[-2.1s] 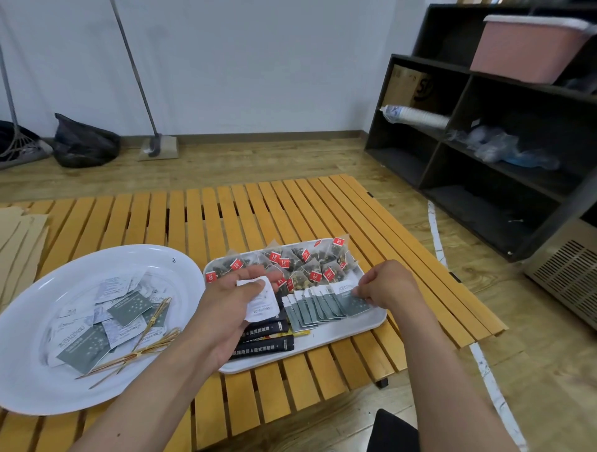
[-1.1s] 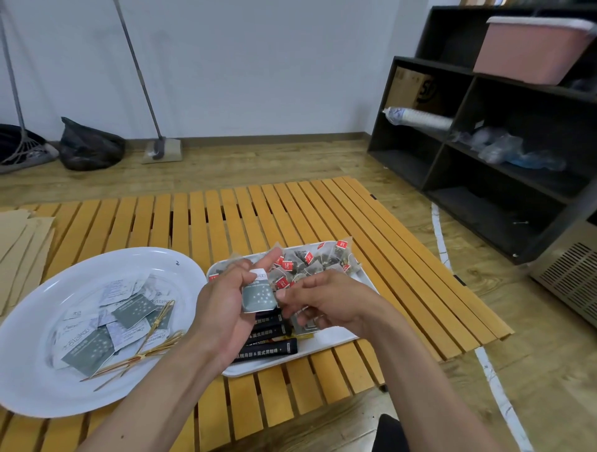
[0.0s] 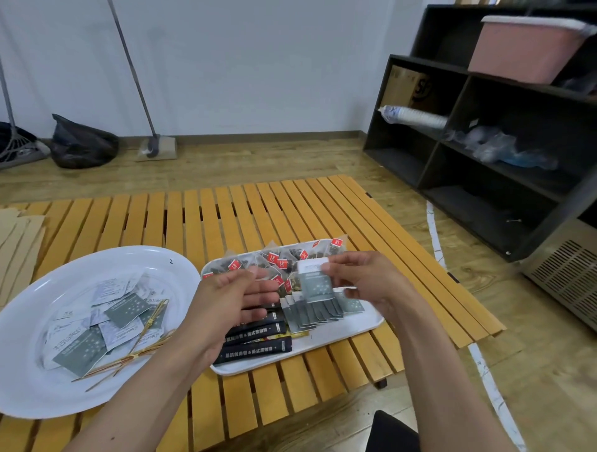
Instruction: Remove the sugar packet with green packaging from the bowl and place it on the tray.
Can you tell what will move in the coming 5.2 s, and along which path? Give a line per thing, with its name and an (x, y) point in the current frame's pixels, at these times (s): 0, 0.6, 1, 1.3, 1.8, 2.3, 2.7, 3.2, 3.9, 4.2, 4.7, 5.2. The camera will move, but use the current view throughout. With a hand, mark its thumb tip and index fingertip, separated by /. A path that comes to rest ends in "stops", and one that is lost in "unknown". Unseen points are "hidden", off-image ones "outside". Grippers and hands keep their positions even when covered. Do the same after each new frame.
green and white sugar packet: (315, 281) (355, 298) (350, 299) (352, 299) (356, 298) (356, 298) (356, 298) (356, 298) (356, 298) (356, 298) (356, 298) hidden
green and white sugar packet: hidden hidden hidden hidden hidden hidden hidden (224, 263) (240, 265) (251, 270) (334, 266) (360, 295)
green and white sugar packet: hidden hidden hidden hidden hidden hidden hidden (200, 303) (230, 291) (236, 297) (261, 302) (262, 303)
green and white sugar packet: hidden hidden hidden hidden hidden hidden hidden hidden (220, 236) (228, 238) (257, 247) (256, 247)
bunch of green and white sugar packets: hidden hidden hidden hidden hidden (109, 289) (126, 245) (194, 257) (208, 252) (214, 252) (244, 260) (243, 260)
left hand: (257, 269)/(269, 272) (258, 275)/(266, 274) (253, 275)/(262, 276) (206, 275)/(202, 273) (136, 330)/(127, 285) (108, 305)/(114, 289) (131, 276)/(128, 253) (200, 294)/(199, 267) (228, 268)/(224, 252) (234, 259)/(232, 256) (261, 277)/(256, 267) (258, 276)/(255, 267)
right hand: (322, 271)/(325, 267) (354, 286)/(360, 280) (353, 298)/(344, 290) (305, 270)/(304, 270) (247, 289)/(246, 289) (234, 297)/(235, 294) (231, 288)/(232, 288) (229, 261)/(230, 256) (244, 300)/(250, 283) (255, 276)/(261, 277) (340, 259)/(342, 255) (363, 279)/(368, 275)

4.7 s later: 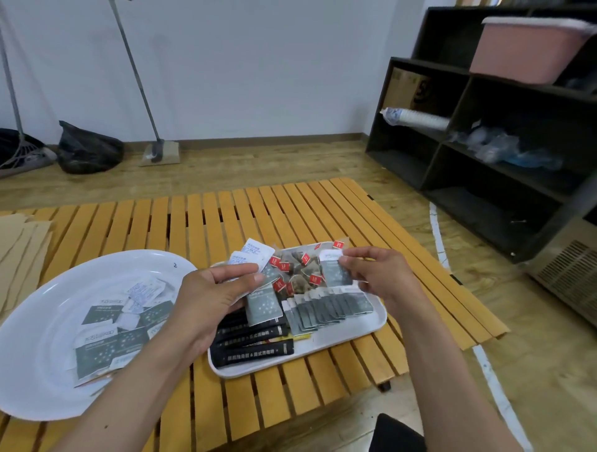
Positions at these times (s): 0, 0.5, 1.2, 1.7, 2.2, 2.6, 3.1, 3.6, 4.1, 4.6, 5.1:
green and white sugar packet: (335, 268) (361, 297) (361, 299) (361, 300) hidden hidden hidden hidden hidden hidden hidden
green and white sugar packet: (263, 305) (263, 306) (272, 306) (345, 265) (361, 298) (357, 300) hidden hidden hidden hidden hidden
green and white sugar packet: (258, 251) (257, 251) (262, 248) (248, 243) (258, 248) (259, 248) (277, 256) (309, 286) (297, 311) (300, 311) (301, 316)
green and white sugar packet: hidden hidden hidden (259, 270) (269, 273) (269, 273) (278, 287) (256, 271) (256, 272) (267, 273) (276, 278)
bunch of green and white sugar packets: (245, 264) (244, 264) (248, 264) (238, 264) (247, 267) (246, 267) (257, 278) (236, 274) (238, 274) (248, 277) (257, 286)
left hand: (263, 280)/(258, 271) (260, 279)/(256, 270) (266, 279)/(261, 272) (254, 274)/(246, 268) (263, 279)/(256, 274) (262, 280)/(255, 273) (271, 291)/(257, 285) (240, 273)/(245, 268) (239, 276)/(244, 266) (251, 280)/(241, 274) (261, 289)/(249, 284)
right hand: (341, 262)/(343, 258) (364, 281)/(370, 278) (306, 272)/(310, 274) (351, 263)/(355, 257) (369, 286)/(368, 281) (354, 293)/(356, 291) (277, 267)/(282, 275) (296, 281)/(303, 288) (298, 314)/(309, 293) (301, 300)/(312, 289) (283, 273)/(288, 275)

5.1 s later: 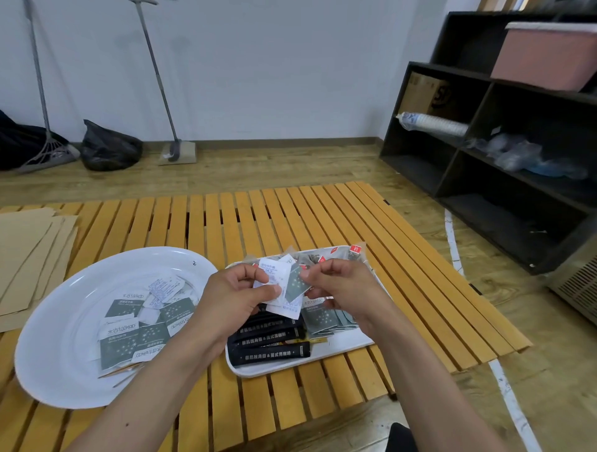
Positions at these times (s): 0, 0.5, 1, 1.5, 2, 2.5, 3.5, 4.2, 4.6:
green and white sugar packet: (297, 280) (328, 305) (330, 310) (331, 314) (331, 314) (331, 314) hidden hidden hidden
green and white sugar packet: hidden (284, 283) (289, 284) (304, 288) (307, 287) (322, 276) (343, 308) (345, 314) (345, 314)
bunch of green and white sugar packets: (277, 287) (265, 276) (270, 277) (280, 281) (280, 283) (283, 281) (299, 288) (301, 291) (353, 286)
left hand: (281, 290)/(269, 284) (270, 281)/(258, 274) (275, 286)/(262, 278) (285, 292)/(273, 284) (291, 290)/(280, 283) (292, 283)/(284, 278) (290, 297)/(286, 282) (292, 287)/(300, 294) (285, 287)/(289, 281)
right hand: (302, 275)/(307, 277) (344, 308)/(347, 306) (325, 313)/(328, 304) (310, 287)/(312, 283) (327, 281)/(317, 277) (330, 279)/(334, 273) (337, 295)/(343, 294) (308, 287)/(308, 279) (360, 283)/(365, 278)

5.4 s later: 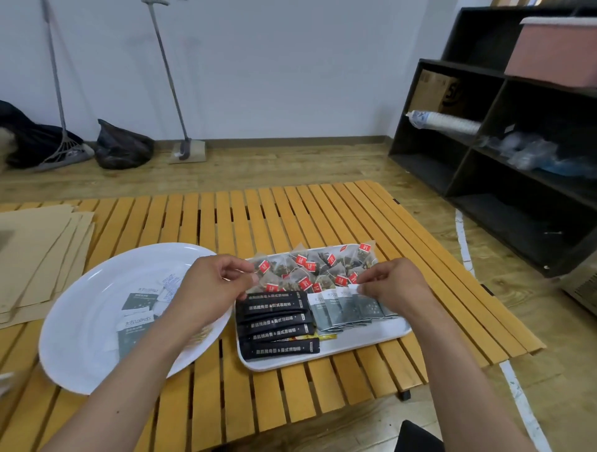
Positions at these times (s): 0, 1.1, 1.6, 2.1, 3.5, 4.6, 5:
bunch of green and white sugar packets: hidden (148, 314) (154, 312) (154, 284) (275, 288) (288, 283) (296, 284)
green and white sugar packet: hidden hidden hidden hidden (284, 264) (382, 296) (384, 299)
green and white sugar packet: hidden hidden hidden hidden (267, 319) (291, 312) (298, 318)
left hand: (255, 278)/(254, 272) (154, 336)/(134, 310) (152, 335)/(142, 310) (150, 305)/(145, 283) (288, 287)/(286, 268) (298, 286)/(290, 265) (306, 290)/(299, 267)
right hand: (360, 290)/(357, 283) (173, 328)/(183, 313) (186, 313)/(164, 319) (203, 307)/(175, 318) (299, 269)/(303, 272) (384, 289)/(389, 284) (382, 292)/(391, 289)

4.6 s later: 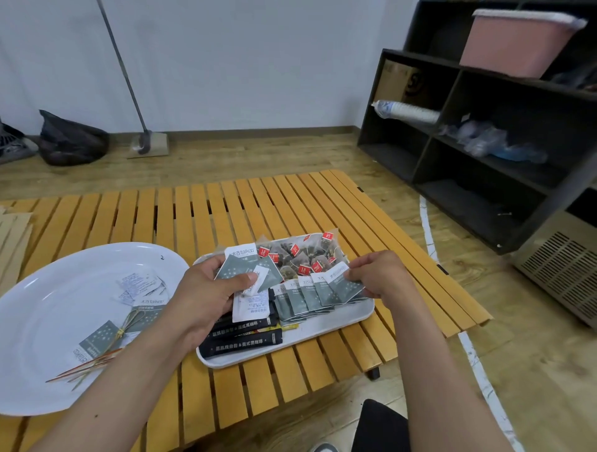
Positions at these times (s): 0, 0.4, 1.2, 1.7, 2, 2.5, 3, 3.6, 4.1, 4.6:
bunch of green and white sugar packets: (246, 276) (254, 277) (248, 276) (247, 278) (244, 275) (248, 277) (250, 277) (240, 271) (236, 270) (233, 266)
green and white sugar packet: (268, 273) (275, 277) (278, 268) (288, 286) (339, 260) (340, 286) (342, 289) hidden hidden hidden
green and white sugar packet: hidden hidden hidden hidden hidden hidden hidden (269, 264) (278, 274) (270, 265)
green and white sugar packet: (250, 306) (257, 310) (255, 309) (247, 313) (246, 310) (250, 313) (255, 313) (247, 310) (238, 307) (243, 301)
left hand: (256, 279)/(248, 258) (264, 282)/(257, 260) (263, 285)/(251, 262) (265, 287)/(255, 262) (261, 285)/(252, 263) (265, 288)/(257, 263) (266, 288)/(257, 262) (264, 289)/(251, 263) (260, 286)/(246, 262) (261, 284)/(245, 262)
right hand: (345, 276)/(349, 270) (343, 278)/(352, 275) (288, 274)/(291, 273) (291, 283)/(294, 282) (344, 261)/(348, 260) (334, 283)/(352, 279) (328, 272)/(334, 271) (293, 265)/(291, 270) (298, 266)/(295, 250) (276, 271)/(285, 263)

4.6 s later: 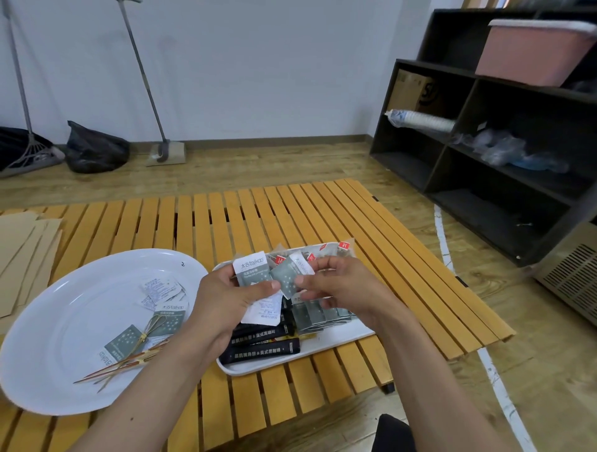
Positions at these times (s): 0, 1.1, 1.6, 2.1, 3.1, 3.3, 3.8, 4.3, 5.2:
bunch of green and white sugar packets: (254, 274) (247, 270) (240, 269) (258, 283) (274, 288) (278, 287) (347, 288) (345, 297) (339, 297)
green and white sugar packet: (292, 274) (309, 306) (306, 310) stops
green and white sugar packet: (263, 308) (265, 306) (290, 281) (292, 287) (326, 302) stops
left hand: (280, 292)/(265, 270) (272, 279)/(260, 267) (261, 265)/(256, 264) (286, 291)/(277, 278) (270, 284)/(277, 277) (273, 284)/(276, 275) (268, 274)/(268, 272) (256, 273)/(255, 271) (161, 305)/(148, 280)
right hand: (296, 280)/(303, 272) (310, 298)/(320, 292) (301, 288)/(306, 281) (309, 276)/(308, 267) (317, 304)/(320, 294) (309, 280)/(312, 280) (348, 279)/(355, 278) (337, 298)/(345, 289) (177, 308)/(167, 290)

